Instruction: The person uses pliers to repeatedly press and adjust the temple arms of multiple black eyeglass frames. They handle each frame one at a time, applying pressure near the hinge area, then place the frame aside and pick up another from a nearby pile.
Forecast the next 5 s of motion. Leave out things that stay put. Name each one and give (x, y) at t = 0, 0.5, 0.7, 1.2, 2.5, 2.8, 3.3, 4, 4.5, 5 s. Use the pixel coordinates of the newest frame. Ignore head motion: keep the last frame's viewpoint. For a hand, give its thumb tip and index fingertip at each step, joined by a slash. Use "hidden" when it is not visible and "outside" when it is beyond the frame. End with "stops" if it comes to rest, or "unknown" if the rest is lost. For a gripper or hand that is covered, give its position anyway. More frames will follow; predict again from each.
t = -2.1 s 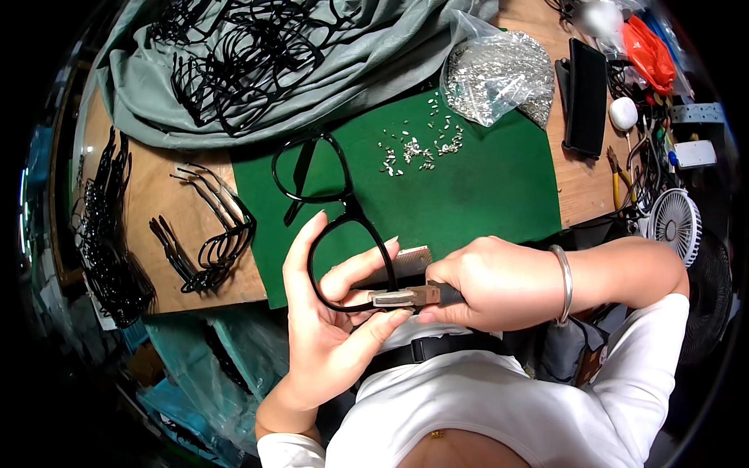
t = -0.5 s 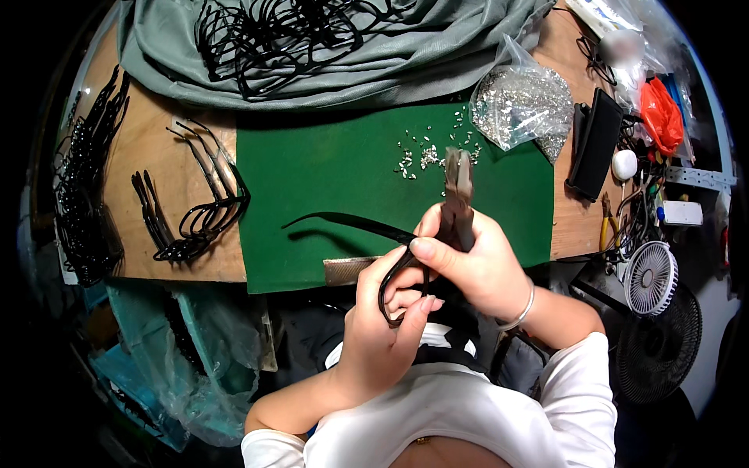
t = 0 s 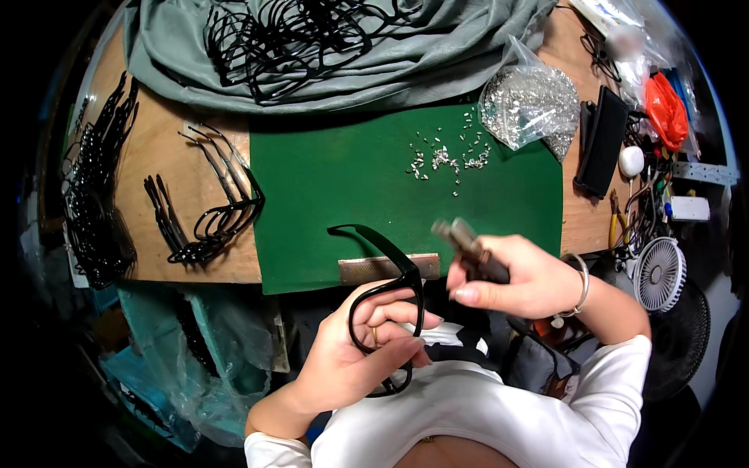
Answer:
dark-handled pliers: (473, 252) (472, 182) (462, 185) (479, 190) (461, 294) (452, 294) (460, 239) (453, 215) (457, 224) (463, 185)
black eyeglass frame: (389, 304) (389, 276) (390, 269) (394, 255) (393, 310) (395, 313) (394, 305) (233, 198) hidden hidden
left hand: (410, 342)/(407, 282) (413, 322)/(403, 268) (416, 310)/(401, 259) (422, 295)/(400, 245) (408, 352)/(416, 297) (411, 352)/(418, 301) (416, 338)/(419, 279) (235, 213)/(222, 186) (294, 66)/(281, 60) (312, 303)/(290, 267)
right hand: (458, 298)/(459, 285) (475, 204)/(477, 191) (471, 203)/(472, 190) (461, 212)/(469, 202) (456, 323)/(456, 303) (451, 318)/(466, 300) (457, 265)/(463, 244) (445, 237)/(454, 222) (452, 244)/(457, 228) (468, 205)/(471, 191)

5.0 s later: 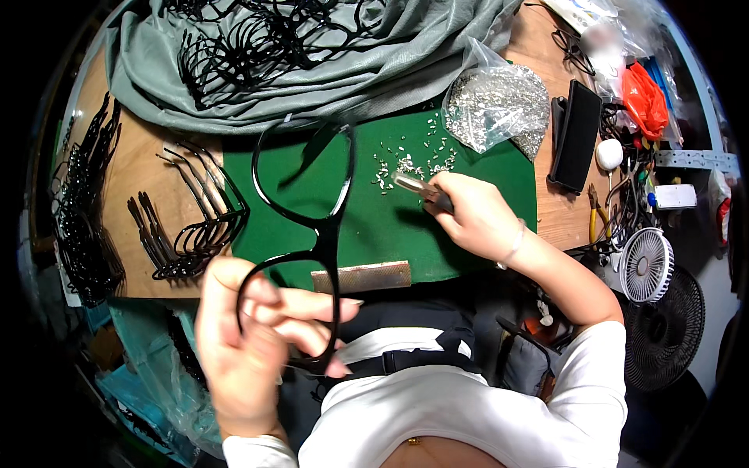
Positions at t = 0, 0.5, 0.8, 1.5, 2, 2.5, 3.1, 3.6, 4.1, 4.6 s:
dark-handled pliers: (431, 193) (434, 203) (456, 246) (435, 249) (416, 306) (426, 227) (422, 192) (411, 194) (436, 235) (416, 225)
black eyeglass frame: (322, 234) (322, 229) (332, 207) (332, 212) (340, 218) (343, 203) (343, 254) (365, 276) (372, 268) (375, 299)
left hand: (268, 315)/(254, 282) (388, 330)/(281, 230) (411, 289)/(320, 221) (396, 318)/(308, 216) (387, 320)/(308, 216) (392, 298)/(326, 201) (388, 348)/(315, 252) (380, 332)/(381, 309) (405, 309)/(380, 259) (399, 337)/(384, 269)
right hand: (437, 213)/(439, 198) (434, 227)/(440, 214) (410, 278)/(416, 268) (411, 304)/(407, 287) (413, 331)/(432, 307) (428, 248)/(433, 211) (434, 208)/(436, 192) (427, 206)/(430, 192) (397, 259)/(401, 254) (391, 260)/(394, 269)

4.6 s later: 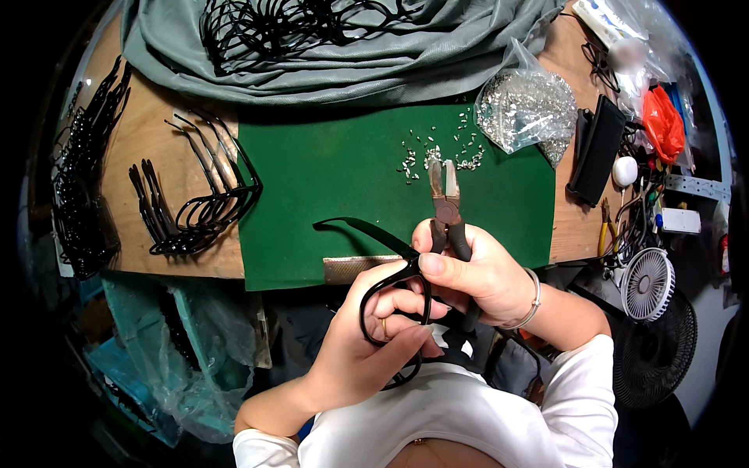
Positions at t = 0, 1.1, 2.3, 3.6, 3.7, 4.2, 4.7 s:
dark-handled pliers: (448, 219) (442, 286) (448, 220) (450, 230) (415, 212) (429, 171) (412, 164)
black eyeglass frame: (394, 292) (386, 312) hidden hidden hidden hidden hidden
black eyeglass frame: hidden hidden hidden outside outside (302, 197) (329, 216)
nested stack of black eyeglass frames: (195, 197) (195, 197) (180, 204) hidden hidden hidden hidden
left hand: (416, 333)/(405, 261) (403, 350)/(405, 289) (202, 232)/(191, 210) outside outside/(398, 2) (355, 292)/(272, 213) (398, 320)/(287, 218)
right hand: (420, 253)/(419, 263) (445, 317)/(455, 295) (436, 246)/(445, 230) (455, 245)/(455, 225) (438, 223)/(435, 194) (438, 195)/(439, 178) (423, 184)/(431, 173)

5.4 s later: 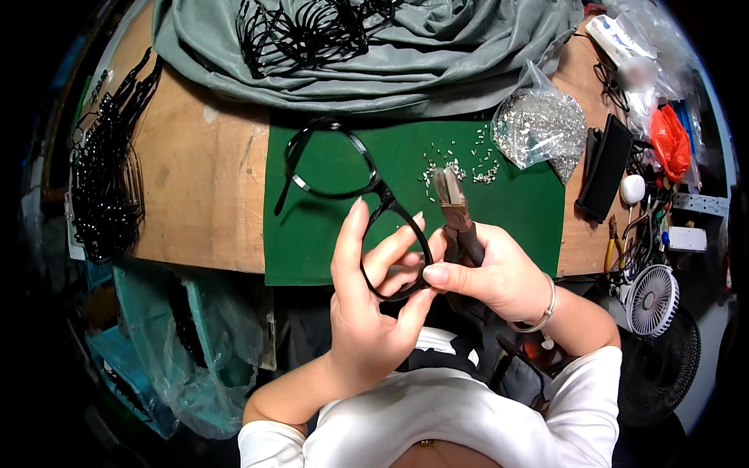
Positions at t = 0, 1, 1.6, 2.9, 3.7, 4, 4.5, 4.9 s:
dark-handled pliers: (459, 220) (445, 308) (475, 203) (457, 216) (450, 294) (449, 288) (462, 221) (453, 224)
black eyeglass frame: (372, 201) (399, 210) (371, 239) (404, 270) (398, 307) (405, 305) (293, 212) (245, 206)
left hand: (431, 287)/(356, 204) (422, 317)/(358, 204) (401, 318)/(350, 242) (428, 314)/(415, 255) (406, 352)/(416, 300) (413, 347)/(419, 290) (302, 261)/(292, 215) (268, 63)/(263, 49)
right hand: (430, 268)/(432, 266) (442, 332)/(464, 314) (469, 222)/(476, 209) (427, 238)/(426, 249) (450, 321)/(463, 306) (450, 317)/(464, 294) (453, 246)/(459, 232) (448, 245)/(454, 231)

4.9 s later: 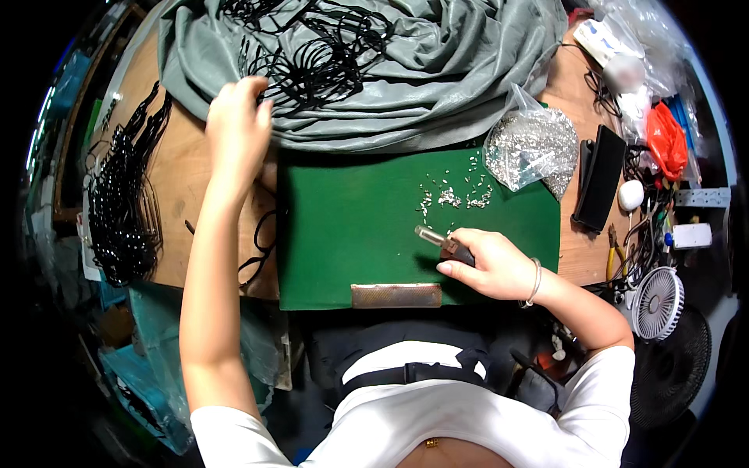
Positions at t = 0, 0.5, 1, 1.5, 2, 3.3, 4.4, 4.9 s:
dark-handled pliers: (451, 248) (475, 227) (448, 216) (487, 261) (463, 255) (449, 295) (466, 247) (461, 239)
black eyeglass frame: hidden (325, 177) (365, 243) (381, 226) (402, 222) (386, 236) (406, 282) (409, 279)
left hand: (275, 106)/(269, 93) (227, 194)/(281, 194) (407, 342)/(322, 240) (444, 303)/(375, 233) (442, 307)/(390, 223) (418, 321)/(369, 229) (424, 325)/(415, 304) (426, 326)/(414, 273)
right hand: (446, 268)/(453, 254) (468, 246)/(473, 234) (462, 230)/(465, 218) (449, 287)/(454, 284) (438, 295)/(440, 295) (458, 324)/(458, 307) (446, 266)/(452, 261) (426, 268)/(430, 270)

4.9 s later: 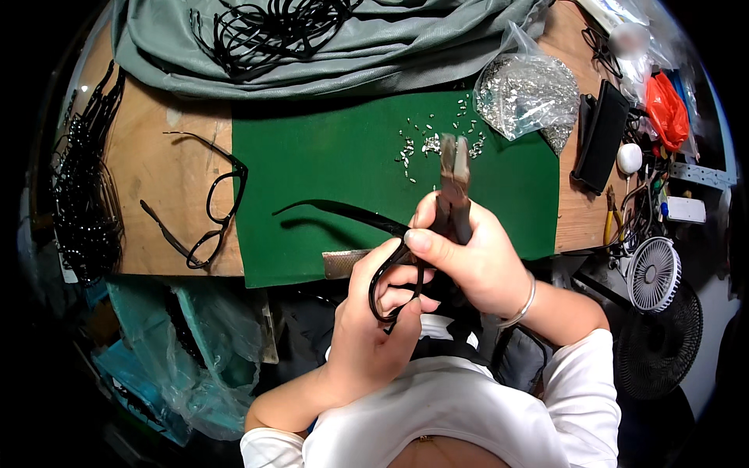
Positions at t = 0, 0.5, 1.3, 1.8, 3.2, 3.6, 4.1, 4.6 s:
dark-handled pliers: (454, 195) (445, 197) (456, 292) (435, 286) (442, 230) (466, 206) (429, 180) (437, 178)
black eyeglass frame: (389, 248) (404, 268) (372, 304) (371, 304) (205, 198) stops
black eyeglass frame: hidden hidden hidden hidden (285, 12) (270, 9) (325, 210) (308, 204)
left hand: (413, 304)/(395, 240) (420, 327)/(407, 254) (391, 354)/(398, 292) (396, 351)/(397, 293) (324, 33)/(310, 21) (153, 97)/(227, 51) (377, 311)/(283, 214) (385, 313)/(265, 205)
right hand: (410, 235)/(415, 236) (419, 246)/(425, 253) (451, 323)/(448, 307) (434, 312)/(455, 290) (436, 256)/(441, 235) (459, 226)/(463, 207) (448, 196)/(449, 182) (440, 200)/(446, 187)

